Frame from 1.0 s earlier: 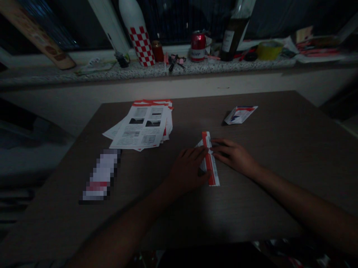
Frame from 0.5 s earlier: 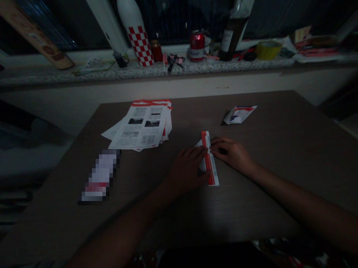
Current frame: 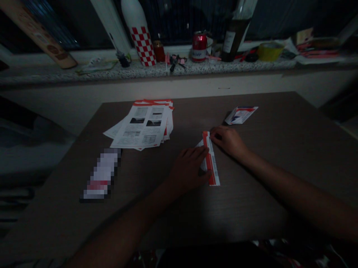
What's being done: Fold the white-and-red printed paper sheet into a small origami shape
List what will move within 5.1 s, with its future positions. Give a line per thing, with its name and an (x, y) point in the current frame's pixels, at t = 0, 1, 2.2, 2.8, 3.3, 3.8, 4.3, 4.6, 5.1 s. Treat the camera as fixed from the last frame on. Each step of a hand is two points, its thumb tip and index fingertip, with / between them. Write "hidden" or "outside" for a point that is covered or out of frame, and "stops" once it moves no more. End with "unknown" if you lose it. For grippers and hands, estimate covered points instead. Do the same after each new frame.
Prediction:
white-and-red folded paper sheet: (208, 158) (203, 155) (204, 155) (204, 155) (203, 155) (203, 155) (204, 155) (204, 151) (203, 152)
left hand: (211, 172)/(211, 151) (206, 167)/(206, 148) (207, 167)/(206, 147) (207, 167)/(206, 147) (206, 166)/(205, 147) (208, 171)/(205, 147) (206, 173)/(206, 151) (195, 165)/(201, 152) (193, 165)/(199, 152)
right hand: (212, 137)/(211, 139) (208, 138)/(208, 138) (209, 151)/(211, 150) (212, 165)/(214, 164) (216, 179)/(216, 179) (215, 165)/(207, 153) (213, 167)/(206, 153) (215, 165)/(209, 156) (214, 161)/(209, 143)

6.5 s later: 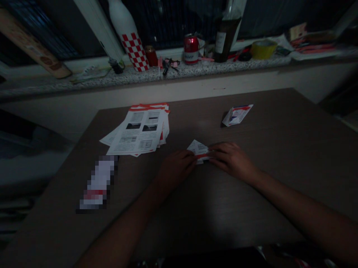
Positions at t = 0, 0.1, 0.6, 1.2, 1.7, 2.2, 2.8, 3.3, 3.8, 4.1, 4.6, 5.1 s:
left hand: (196, 162)/(198, 161) (195, 161)/(197, 160) (192, 156)/(193, 156) (190, 159)/(197, 155) (184, 157)/(191, 151) (180, 155)/(187, 150) (181, 156)/(187, 150) (182, 154)/(184, 150) (182, 157)/(191, 150) (182, 160)/(192, 155) (187, 163)/(191, 158) (195, 166)/(200, 153)
right hand: (211, 160)/(207, 156) (211, 159)/(207, 155) (210, 166)/(201, 156) (205, 161)/(199, 158) (208, 161)/(203, 157) (209, 159)/(205, 155) (211, 156)/(207, 152) (215, 158)/(206, 152) (216, 155)/(211, 154) (218, 155)/(209, 151) (219, 160)/(207, 159) (218, 162)/(204, 160)

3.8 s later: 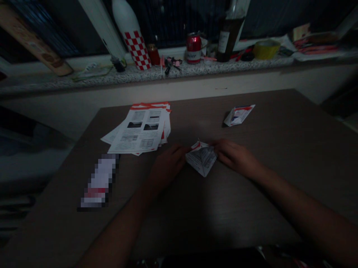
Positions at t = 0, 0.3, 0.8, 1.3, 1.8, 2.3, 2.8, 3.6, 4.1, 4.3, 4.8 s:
left hand: (183, 156)/(192, 150) (183, 160)/(193, 154) (189, 162)/(192, 157) (196, 166)/(201, 153) (195, 165)/(200, 150) (195, 162)/(201, 150) (197, 170)/(201, 163) (193, 168)/(196, 162) stops
right hand: (218, 155)/(212, 153) (220, 155)/(211, 151) (220, 160)/(208, 159) (219, 162)/(205, 159) (216, 165)/(203, 159) (213, 166)/(203, 159) (212, 165)/(203, 158) (209, 172)/(199, 169) (206, 172)/(200, 171) (207, 173)/(200, 169) (207, 174)/(198, 167)

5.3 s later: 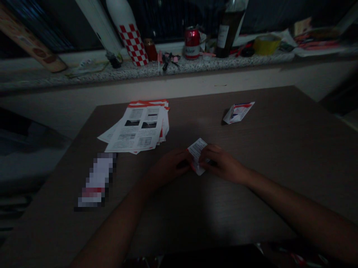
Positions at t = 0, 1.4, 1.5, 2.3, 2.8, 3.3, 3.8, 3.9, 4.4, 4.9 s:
white-and-red folded paper sheet: (197, 156) (199, 156) (200, 156) (202, 157) (201, 156) (200, 158) (200, 157) (201, 157) (204, 151) (204, 159)
left hand: (190, 168)/(194, 166) (192, 169)/(198, 164) (191, 169)/(198, 163) (183, 171)/(194, 158) (185, 169)/(193, 159) (187, 163)/(191, 161) (187, 165)/(191, 160) (188, 167)/(192, 158) (184, 154)/(187, 152) (188, 157)/(189, 152)
right hand: (201, 165)/(199, 164) (209, 173)/(201, 167) (209, 173)/(202, 167) (216, 172)/(206, 168) (215, 171)/(206, 167) (215, 171)/(206, 165) (216, 166)/(208, 161) (217, 164)/(209, 161) (222, 151)/(218, 144) (215, 152)/(209, 146)

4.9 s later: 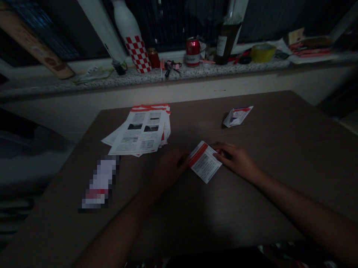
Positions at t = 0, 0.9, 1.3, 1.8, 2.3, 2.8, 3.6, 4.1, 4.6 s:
left hand: (189, 160)/(191, 155) (195, 159)/(196, 153) (194, 158)/(197, 151) (194, 158)/(197, 152) (200, 169)/(203, 155) (194, 165)/(199, 156) (198, 170)/(201, 154) (196, 169)/(200, 153) (194, 166)/(201, 152)
right hand: (215, 155)/(210, 148) (206, 161)/(203, 154) (208, 161)/(198, 151) (208, 162)/(197, 155) (211, 160)/(203, 153) (212, 164)/(204, 154) (212, 166)/(204, 149) stops

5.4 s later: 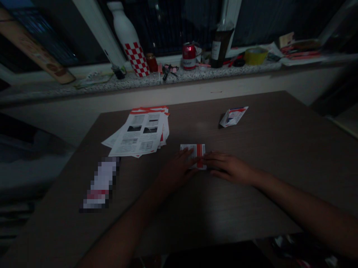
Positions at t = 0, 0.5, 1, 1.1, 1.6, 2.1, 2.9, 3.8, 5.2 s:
white-and-red folded paper sheet: (194, 156) (200, 160) (200, 161) (200, 161) (202, 162) (203, 162) (204, 165) (203, 169) (201, 165)
left hand: (196, 170)/(199, 158) (198, 172)/(205, 164) (194, 163)/(194, 164) (194, 165)/(193, 164) (189, 161)/(188, 162) (190, 158)/(188, 161) (189, 158)/(190, 158) (195, 160)/(195, 157) (189, 155)/(191, 152)
right hand: (211, 173)/(200, 165) (212, 167)/(203, 160) (211, 163)/(205, 162) (211, 162)/(206, 162) (210, 154)/(210, 156) (206, 150)/(208, 153) (203, 153)/(202, 147) (205, 156)/(207, 158) (206, 152)/(207, 155)

